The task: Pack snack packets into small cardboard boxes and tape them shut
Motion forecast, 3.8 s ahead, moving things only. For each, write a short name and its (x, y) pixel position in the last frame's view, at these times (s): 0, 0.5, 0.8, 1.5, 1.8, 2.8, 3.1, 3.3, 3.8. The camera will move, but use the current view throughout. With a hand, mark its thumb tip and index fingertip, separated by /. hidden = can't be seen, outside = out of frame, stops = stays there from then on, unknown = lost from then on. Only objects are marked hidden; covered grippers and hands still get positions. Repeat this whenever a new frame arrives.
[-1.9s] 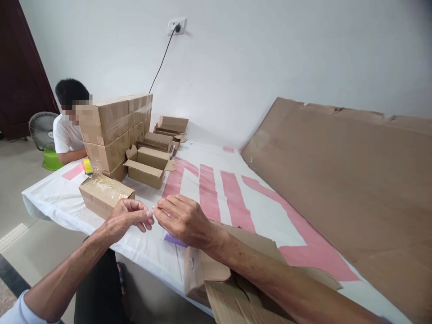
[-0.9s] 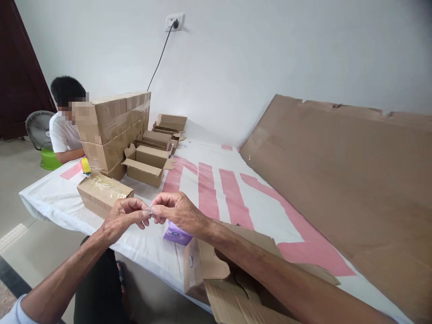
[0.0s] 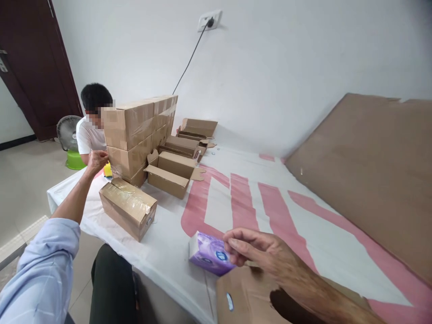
purple tissue pack: (211, 254) (211, 254) (211, 254) (213, 251) (214, 250) (212, 246) (212, 243) (198, 212) (167, 185)
left hand: (109, 157)/(108, 159) (110, 156)/(111, 152) (112, 161)/(111, 158) (104, 160)/(107, 159) (158, 197)/(159, 197) (191, 251)/(204, 235) (202, 243)/(212, 230) (188, 207)/(197, 202) (160, 189)/(162, 179)
right hand: (223, 234)/(223, 245) (257, 229)/(256, 234) (227, 241)/(223, 236) (222, 257)/(211, 244) (219, 257)/(212, 241) (357, 299)/(320, 275) outside/(355, 307) outside/(358, 311) outside

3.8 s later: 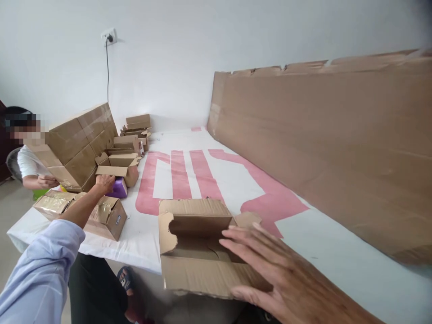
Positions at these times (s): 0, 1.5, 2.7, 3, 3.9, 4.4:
open empty cardboard box: (203, 243) (182, 200) (150, 182) stops
small cardboard box with clear tape: (101, 216) (101, 216) (134, 231) (134, 230) (155, 230) (159, 232)
green utility knife: hidden hidden (222, 227) (222, 227) (230, 215) (143, 219)
right hand: (230, 274)/(218, 240) (208, 208)/(198, 212) (167, 194)/(162, 183) (175, 211)/(173, 202) (242, 219)/(245, 229) (163, 207)/(171, 214)

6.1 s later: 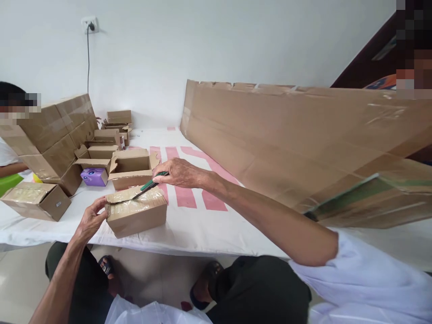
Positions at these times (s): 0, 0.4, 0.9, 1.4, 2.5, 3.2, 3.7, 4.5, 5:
green utility knife: (149, 185) (144, 186) (140, 186) (162, 181) (155, 185) (169, 184) (206, 182) (206, 224) (206, 224)
left hand: (115, 210)/(115, 201) (115, 208)/(117, 202) (114, 209)/(117, 203) (112, 211)/(115, 202) (114, 211)/(119, 199) (115, 213)/(124, 202) (120, 214)/(125, 198) (115, 230)/(114, 193) (126, 213)/(125, 207)
right hand: (157, 179)/(163, 185) (149, 181)/(152, 187) (145, 180)/(154, 185) (166, 177)/(172, 183) (162, 181)/(165, 187) (174, 183)/(176, 187) (217, 188)/(208, 183) (154, 217)/(152, 196) (148, 217)/(145, 202)

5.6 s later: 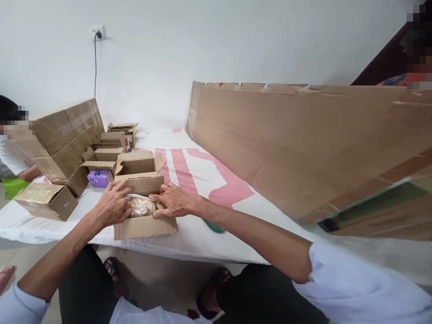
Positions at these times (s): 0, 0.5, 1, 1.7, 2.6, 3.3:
red and clear rice cracker packet: (140, 206) (140, 206) (140, 206) (140, 206) (140, 206) (126, 206)
left hand: (128, 209)/(124, 212) (128, 225)/(114, 216) (128, 227)/(117, 214) (127, 229)/(116, 215) (125, 224)/(118, 207) (126, 226)/(117, 187)

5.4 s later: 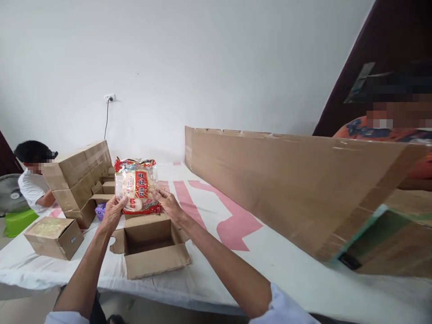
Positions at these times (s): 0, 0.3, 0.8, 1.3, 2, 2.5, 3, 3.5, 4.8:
open empty cardboard box: (140, 216) (140, 216) (140, 216) (140, 216) (140, 216) (140, 216) (140, 216) (138, 202) (131, 202)
red and clear rice cracker packet: (137, 186) (133, 176) (138, 166) (142, 176) (144, 180) (146, 184) (115, 181) (93, 194) (98, 214)
left hand: (129, 199)/(130, 195) (132, 192)/(129, 189) (133, 185)/(130, 179) (134, 192)/(130, 188) (132, 199)/(125, 202) (128, 202)/(123, 205) (107, 201)/(103, 193) (89, 213)/(85, 208) (97, 228)/(94, 222)

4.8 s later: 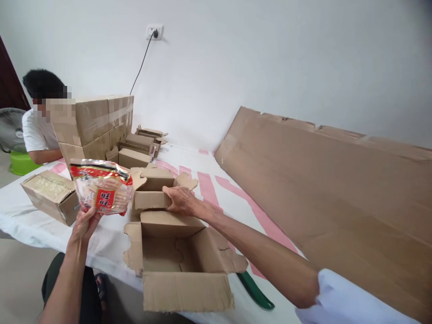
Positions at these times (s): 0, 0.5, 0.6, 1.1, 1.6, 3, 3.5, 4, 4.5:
open empty cardboard box: (159, 190) (126, 178) (126, 178) (127, 178) (126, 172) (130, 154) (129, 157) (127, 152) (130, 156)
red and clear rice cracker packet: (102, 187) (78, 200) (74, 201) (66, 211) (82, 196) (107, 181) (114, 182) (121, 182) (120, 181)
left hand: (98, 205)/(95, 194) (74, 219)/(69, 202) (71, 221)/(66, 204) (65, 231)/(60, 217) (80, 214)/(75, 200) (105, 192)/(101, 191) unknown
right hand: (167, 206)/(165, 199) (122, 202)/(121, 191) (123, 200)/(122, 190) (130, 191)/(130, 181) (123, 192)/(121, 184) (125, 174)/(120, 156) (129, 170)/(121, 153) (124, 167)/(120, 150) (143, 152)/(138, 137)

